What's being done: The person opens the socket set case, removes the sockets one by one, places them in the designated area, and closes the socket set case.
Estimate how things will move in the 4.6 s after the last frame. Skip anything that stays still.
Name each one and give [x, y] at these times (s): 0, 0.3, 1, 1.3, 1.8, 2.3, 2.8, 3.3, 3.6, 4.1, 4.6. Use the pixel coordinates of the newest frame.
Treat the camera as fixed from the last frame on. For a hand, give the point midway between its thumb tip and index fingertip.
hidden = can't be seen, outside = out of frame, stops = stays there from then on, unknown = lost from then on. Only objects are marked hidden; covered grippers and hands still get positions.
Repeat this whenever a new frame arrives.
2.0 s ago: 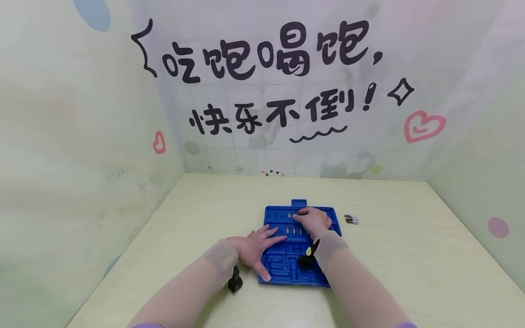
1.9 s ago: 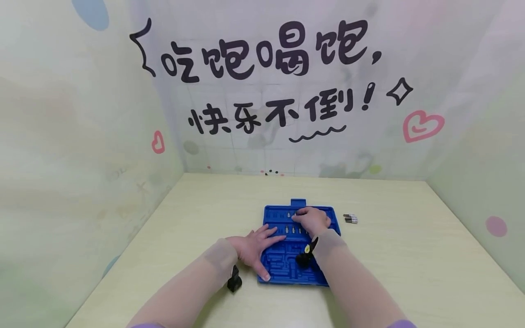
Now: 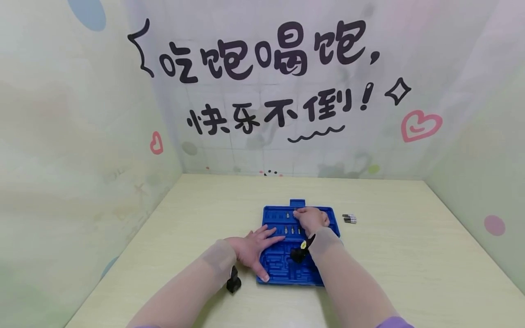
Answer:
small metal bit socket: [294, 212] [294, 212] [295, 210] [297, 205] [309, 205] [342, 214] [352, 223] stops
right hand: [288, 212] [288, 213] [288, 209] [289, 206] [303, 205] [335, 214] [347, 226] [347, 226] [347, 226] [346, 220] [308, 205]

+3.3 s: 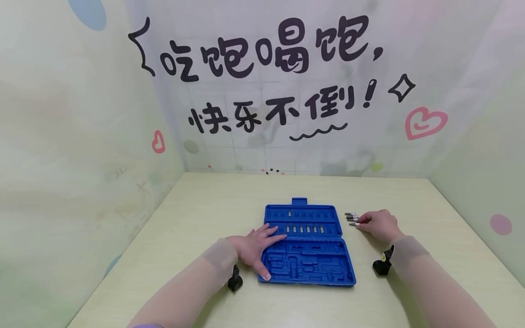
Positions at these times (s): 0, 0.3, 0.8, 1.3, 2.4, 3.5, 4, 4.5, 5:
small metal bit socket: [290, 213] [290, 213] [290, 213] [290, 213] [289, 214] [290, 211] [291, 209] [299, 207] [332, 215]
right hand: [349, 225] [349, 225] [348, 219] [310, 204] [282, 214] [282, 213] [284, 209] [292, 209] [325, 216]

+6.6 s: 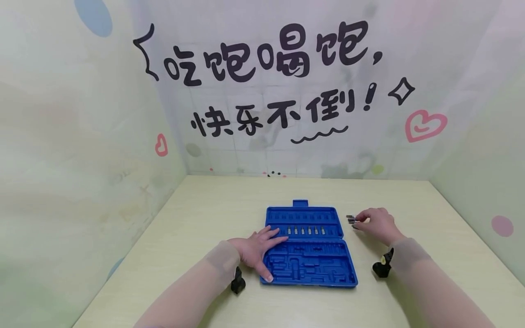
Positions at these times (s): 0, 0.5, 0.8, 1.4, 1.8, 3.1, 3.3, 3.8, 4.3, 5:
blue plastic socket set case: [306, 244] [306, 244] [306, 244] [295, 238] stops
small metal bit socket: [323, 231] [323, 231] [323, 231] [313, 226] [313, 225] [313, 223] [313, 223] [316, 218] [334, 213] [352, 224]
right hand: [347, 223] [328, 221] [324, 221] [304, 224] [305, 226] [305, 223] [305, 224] [307, 219] [323, 214] [344, 226]

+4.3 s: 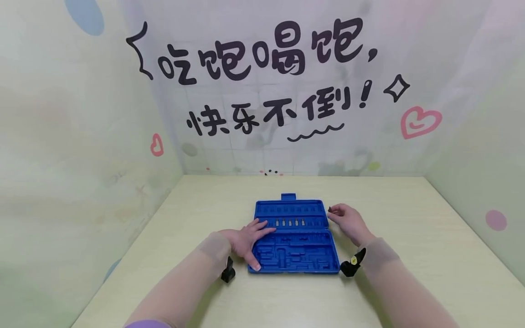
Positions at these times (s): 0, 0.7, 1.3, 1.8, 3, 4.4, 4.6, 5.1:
small metal bit socket: [331, 210] [348, 222] [357, 227] [357, 229] hidden [357, 228] stops
right hand: [320, 212] [341, 224] [350, 228] [351, 230] [313, 212] [295, 222] stops

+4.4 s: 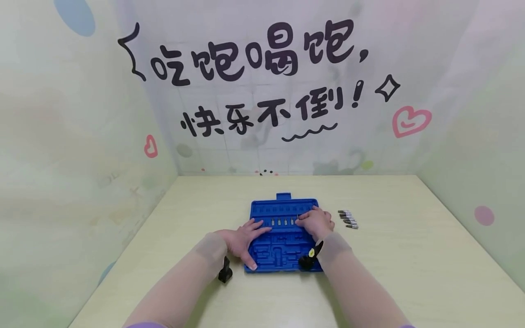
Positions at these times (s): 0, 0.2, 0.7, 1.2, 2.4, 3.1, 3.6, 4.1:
small metal bit socket: [298, 219] [297, 218] [298, 219] [298, 219] [324, 211] [352, 226] stops
right hand: [290, 221] [292, 221] [291, 221] [291, 221] [314, 214] [344, 227] stops

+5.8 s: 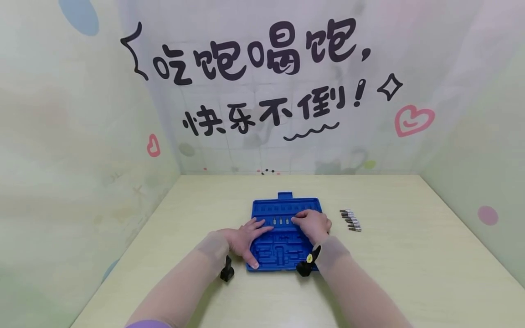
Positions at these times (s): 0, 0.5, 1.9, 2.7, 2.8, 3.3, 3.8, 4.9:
small metal bit socket: [294, 220] [294, 220] [293, 219] [294, 217] [295, 215] [311, 211] [332, 213] [357, 233]
right hand: [287, 218] [287, 219] [286, 220] [287, 216] [288, 215] [302, 211] [324, 213] [349, 234]

